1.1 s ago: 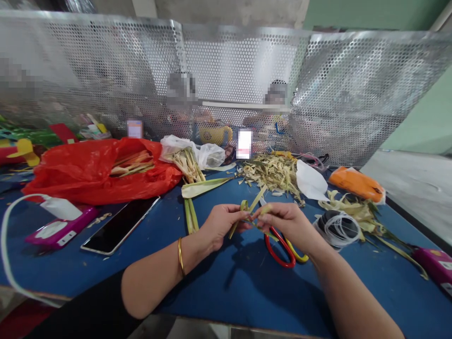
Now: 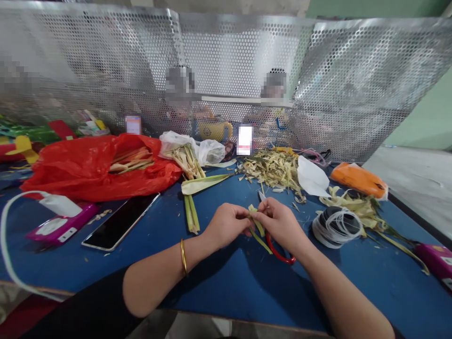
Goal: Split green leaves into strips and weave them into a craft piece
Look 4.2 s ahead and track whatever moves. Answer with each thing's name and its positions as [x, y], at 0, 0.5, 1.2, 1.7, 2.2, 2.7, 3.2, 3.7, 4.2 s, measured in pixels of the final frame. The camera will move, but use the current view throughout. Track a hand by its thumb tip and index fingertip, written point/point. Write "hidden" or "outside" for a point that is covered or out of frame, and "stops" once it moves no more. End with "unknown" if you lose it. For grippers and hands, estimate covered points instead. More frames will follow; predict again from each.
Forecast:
woven green leaf strips: [254, 218] [259, 228] [260, 228] [251, 213] [250, 212] [245, 205] [246, 207] [245, 202] [242, 203]
left hand: [251, 224]/[257, 228] [257, 236]/[260, 241] [272, 235]/[262, 244] [261, 216]/[257, 222] [258, 216]/[255, 220] [256, 210]/[252, 214] [253, 208]/[252, 210] [250, 199]/[249, 205] [250, 200]/[243, 206]
right hand: [252, 213]/[258, 215] [257, 209]/[260, 216] [268, 192]/[268, 203] [263, 198]/[264, 206] [273, 193]/[274, 194] [241, 226]/[240, 230] [237, 243]/[235, 254] [255, 209]/[256, 209] [253, 214]/[255, 230]

